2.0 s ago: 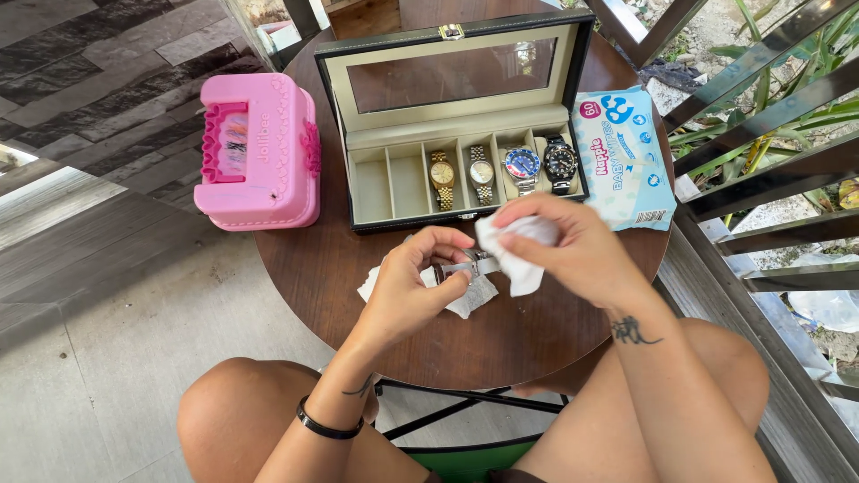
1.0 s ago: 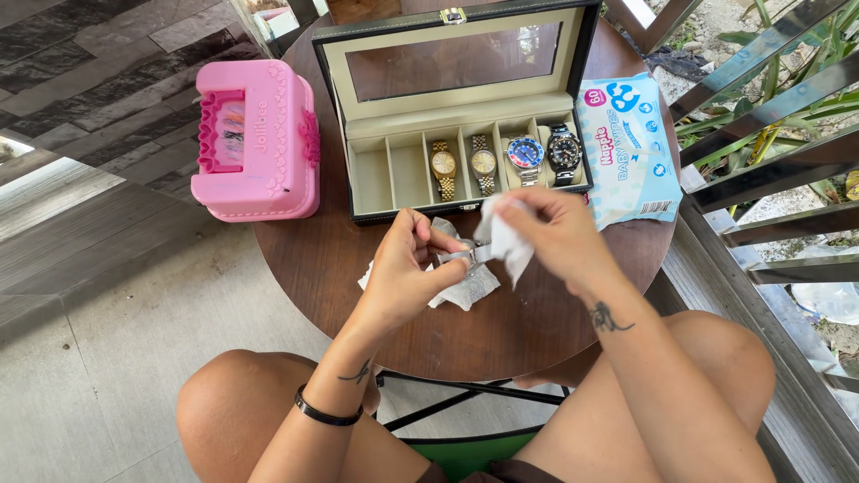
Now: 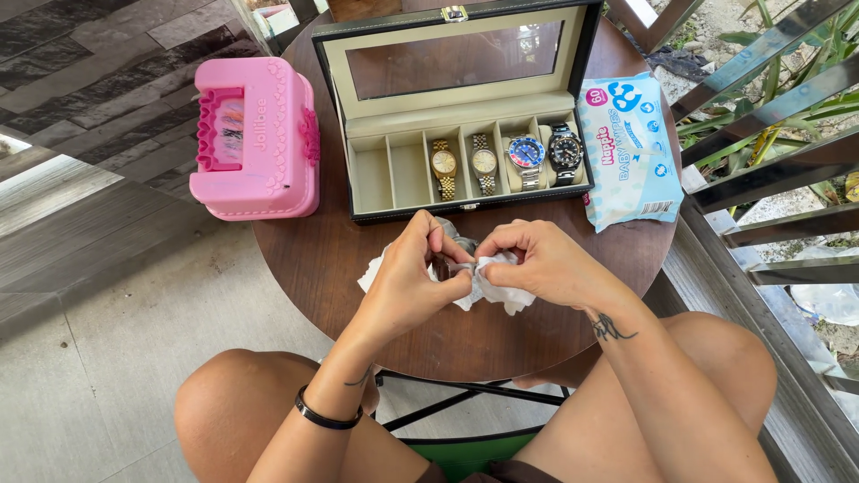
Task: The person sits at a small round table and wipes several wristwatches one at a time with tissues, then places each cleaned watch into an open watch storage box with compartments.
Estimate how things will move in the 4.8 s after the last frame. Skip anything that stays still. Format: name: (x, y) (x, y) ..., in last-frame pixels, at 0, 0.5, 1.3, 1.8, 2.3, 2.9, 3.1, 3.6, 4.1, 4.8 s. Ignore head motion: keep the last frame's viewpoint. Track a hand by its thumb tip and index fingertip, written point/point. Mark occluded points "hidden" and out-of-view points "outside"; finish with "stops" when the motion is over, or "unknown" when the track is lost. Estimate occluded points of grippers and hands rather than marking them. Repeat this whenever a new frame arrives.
silver metal-band wristwatch: (456, 260) (454, 260) (462, 243) (460, 243) (456, 246) (455, 249) (458, 250) (455, 250) (453, 249) (443, 242)
white cleaning tissue: (501, 282) (498, 285) (512, 261) (498, 269) (492, 270) (491, 273) (487, 283) (499, 278) (478, 283) (500, 219)
left hand: (466, 273)/(432, 250) (463, 274)/(431, 249) (464, 251)/(443, 230) (466, 257)/(446, 239) (467, 259)/(444, 232) (465, 261)/(445, 235) (464, 262)/(444, 235) (461, 261)/(440, 237) (461, 262)/(443, 238) (453, 245)/(429, 224)
right hand: (485, 274)/(481, 271) (485, 272)/(481, 271) (513, 226)/(487, 230) (482, 253)/(480, 248) (483, 254)/(482, 248) (482, 262)/(480, 254) (480, 273)/(477, 258) (487, 259)/(483, 251) (478, 258)/(480, 253) (535, 228)/(530, 224)

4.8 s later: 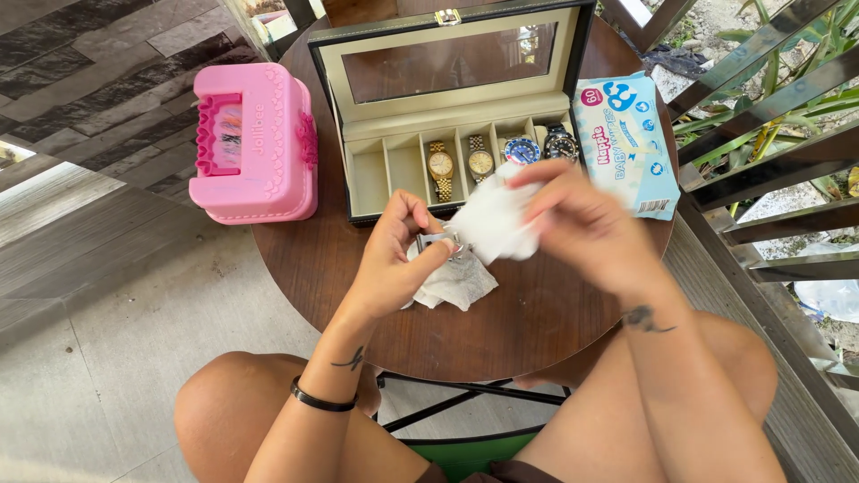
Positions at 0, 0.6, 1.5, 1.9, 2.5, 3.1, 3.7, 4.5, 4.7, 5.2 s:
silver metal-band wristwatch: (440, 243) (440, 249) (436, 244) (438, 244) (447, 249) (443, 244) (470, 278) (456, 263) (452, 260) (443, 251)
white cleaning tissue: (495, 219) (473, 275) (466, 258) (462, 237) (477, 241) (468, 269) (488, 260) (474, 256) (473, 264) (538, 172)
left hand: (450, 246)/(426, 225) (451, 259)/(428, 233) (452, 254)/(433, 231) (451, 249)/(426, 226) (446, 244)/(420, 222) (448, 252)/(440, 243) (457, 247)/(450, 241) (470, 269)/(482, 246) (466, 268)/(474, 253) (430, 235)/(444, 243)
right hand: (530, 227)/(525, 223) (467, 262)/(465, 273) (460, 238)/(474, 262) (465, 229)/(463, 249) (475, 255)/(455, 229) (455, 249)/(457, 270) (485, 219)/(473, 246) (488, 233)/(470, 247) (490, 246)/(473, 253) (544, 184)/(536, 152)

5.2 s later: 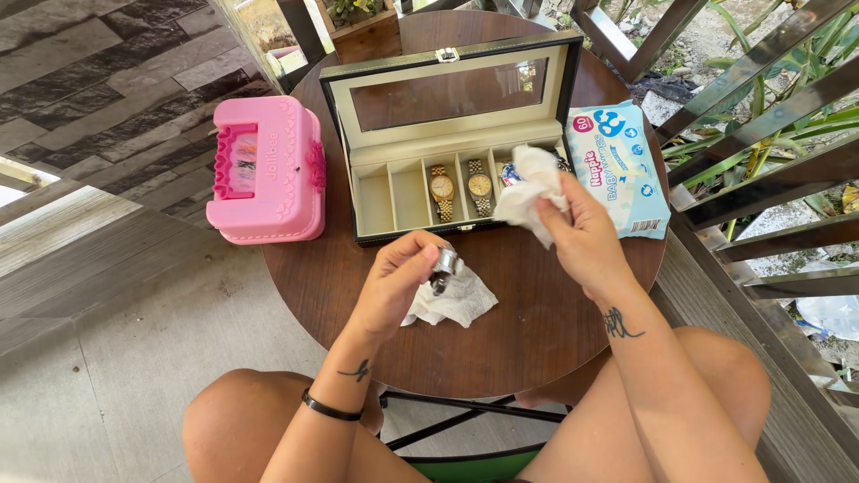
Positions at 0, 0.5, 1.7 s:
silver metal-band wristwatch: (442, 267) (447, 256) (501, 269)
white cleaning tissue: (529, 192) (473, 287) (505, 233)
left hand: (429, 252)/(442, 260) (440, 240)/(450, 246) (503, 285)/(495, 254)
right hand: (535, 203)/(527, 174) (468, 266)/(461, 282) (515, 208)/(497, 223)

